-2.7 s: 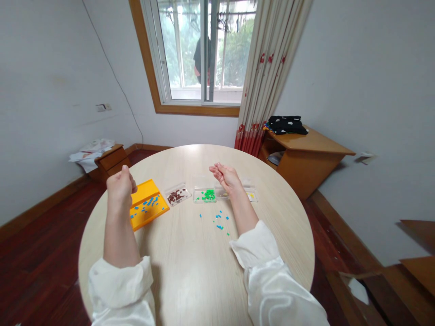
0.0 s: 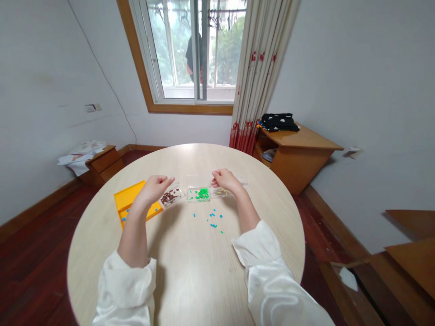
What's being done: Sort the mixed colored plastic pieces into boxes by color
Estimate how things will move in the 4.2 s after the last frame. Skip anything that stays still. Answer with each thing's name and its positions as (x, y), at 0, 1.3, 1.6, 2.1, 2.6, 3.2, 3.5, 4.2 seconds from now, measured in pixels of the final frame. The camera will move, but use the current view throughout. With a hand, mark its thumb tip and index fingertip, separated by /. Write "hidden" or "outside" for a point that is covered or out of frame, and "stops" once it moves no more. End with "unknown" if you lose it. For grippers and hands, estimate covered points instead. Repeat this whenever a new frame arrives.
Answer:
left hand: (176, 179)/(161, 187) (123, 171)/(113, 183) (104, 180)/(98, 184) (105, 178)/(98, 187) (107, 178)/(101, 186) stops
right hand: (210, 174)/(212, 180) (231, 175)/(229, 176) (247, 192)/(240, 193) (249, 199)/(244, 198) (250, 200)/(249, 204) (251, 199)/(251, 204) (250, 200)/(246, 201) (248, 199)/(245, 200)

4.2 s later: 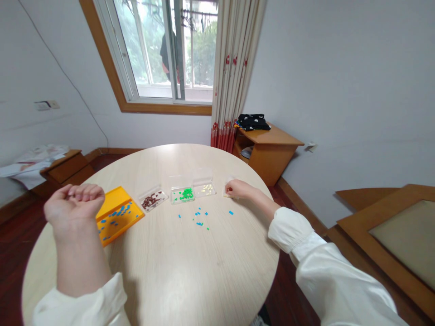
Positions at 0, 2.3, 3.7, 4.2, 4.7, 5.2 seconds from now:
left hand: (75, 186)/(67, 197) (104, 181)/(91, 178) unknown
right hand: (231, 195)/(228, 196) (228, 195)/(224, 190) (227, 213)/(221, 211) (228, 214)/(222, 213) (228, 214)/(222, 213) (228, 216)/(222, 207)

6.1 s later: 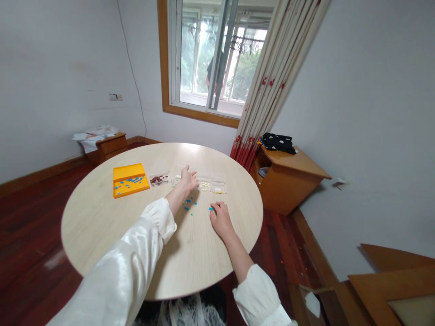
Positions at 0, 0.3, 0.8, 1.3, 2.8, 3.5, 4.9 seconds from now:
oblong blue plastic piece: (211, 209) (211, 210) (205, 209) (195, 203) hidden hidden hidden
left hand: (190, 166)/(198, 169) (194, 172)/(198, 173) (205, 211)/(207, 210) (195, 204)/(194, 204) (127, 180)/(127, 179) (181, 201)/(183, 201) (183, 202)/(184, 204)
right hand: (213, 212)/(209, 207) (213, 211)/(209, 211) (208, 210)/(204, 210) (207, 210)/(204, 205) (191, 203)/(188, 206) (205, 185)/(204, 185) (200, 188)/(194, 186)

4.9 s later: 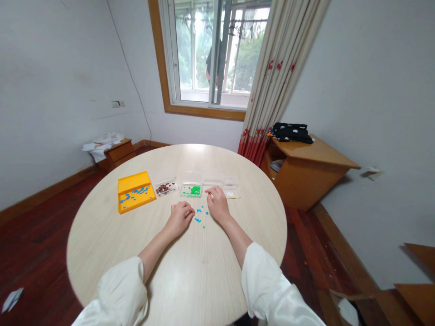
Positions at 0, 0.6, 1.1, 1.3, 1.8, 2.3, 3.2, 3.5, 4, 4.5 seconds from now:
small blue plastic piece: hidden hidden hidden hidden (203, 205) (195, 205) (140, 190) hidden hidden hidden
left hand: (193, 212)/(194, 213) (182, 189)/(185, 189) (186, 193)/(188, 193) (187, 202)/(188, 200) (184, 209)/(186, 210) (197, 208)/(196, 208) (142, 190)/(144, 190) (134, 189)/(123, 182) (147, 188)/(144, 182) (185, 200)/(190, 203)
right hand: (210, 195)/(204, 193) (200, 213)/(198, 209) (203, 206)/(201, 207) (206, 203)/(203, 204) (204, 203)/(202, 204) (198, 205)/(195, 206) (203, 212)/(201, 209) (204, 210)/(201, 212) (204, 210)/(202, 212) (204, 205)/(202, 207)

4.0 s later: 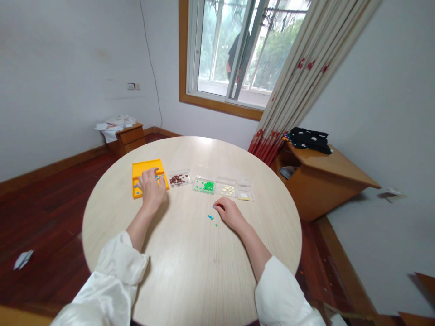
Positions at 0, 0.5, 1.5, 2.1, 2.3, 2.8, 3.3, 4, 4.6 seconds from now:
small blue plastic piece: (213, 207) (215, 204) hidden (224, 209) (224, 209) (224, 209) (224, 209) hidden hidden
small blue plastic piece: (211, 217) (211, 217) (211, 217) (203, 207) (199, 204) (191, 194) hidden hidden hidden
small blue plastic piece: (209, 216) (209, 216) (209, 216) (209, 216) (209, 216) (209, 216) (209, 216) (208, 211) (208, 207)
left hand: (162, 177)/(159, 170) (199, 194)/(203, 199) (204, 204)/(205, 204) (208, 215)/(211, 220) (207, 208)/(208, 211) (193, 195)/(184, 198) (196, 199)/(189, 199) (203, 212)/(205, 214) (209, 206)/(206, 209)
right hand: (216, 207)/(213, 208) (217, 202)/(214, 204) (222, 200)/(219, 201) (227, 199)/(222, 199) (226, 200)/(223, 200) (226, 200)/(222, 200) (229, 202)/(228, 206) (223, 204)/(224, 209) (215, 203)/(216, 210)

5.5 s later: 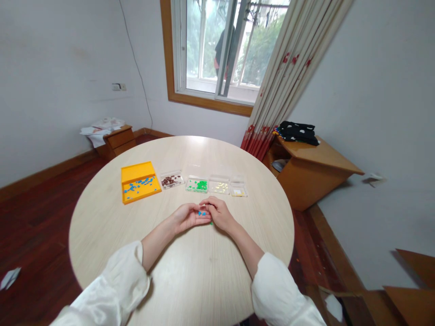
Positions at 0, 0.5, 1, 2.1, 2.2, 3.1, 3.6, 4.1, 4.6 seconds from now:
small blue plastic piece: (204, 214) (197, 208) hidden hidden hidden hidden hidden hidden hidden
left hand: (202, 211)/(207, 205) (195, 204)/(196, 201) unknown
right hand: (208, 206)/(199, 208) (210, 205)/(201, 200) (215, 216)/(209, 216) (210, 208)/(210, 211) (212, 200)/(214, 206) (230, 186)/(231, 178) (229, 187)/(228, 178) (227, 188)/(225, 180) (212, 212)/(212, 209)

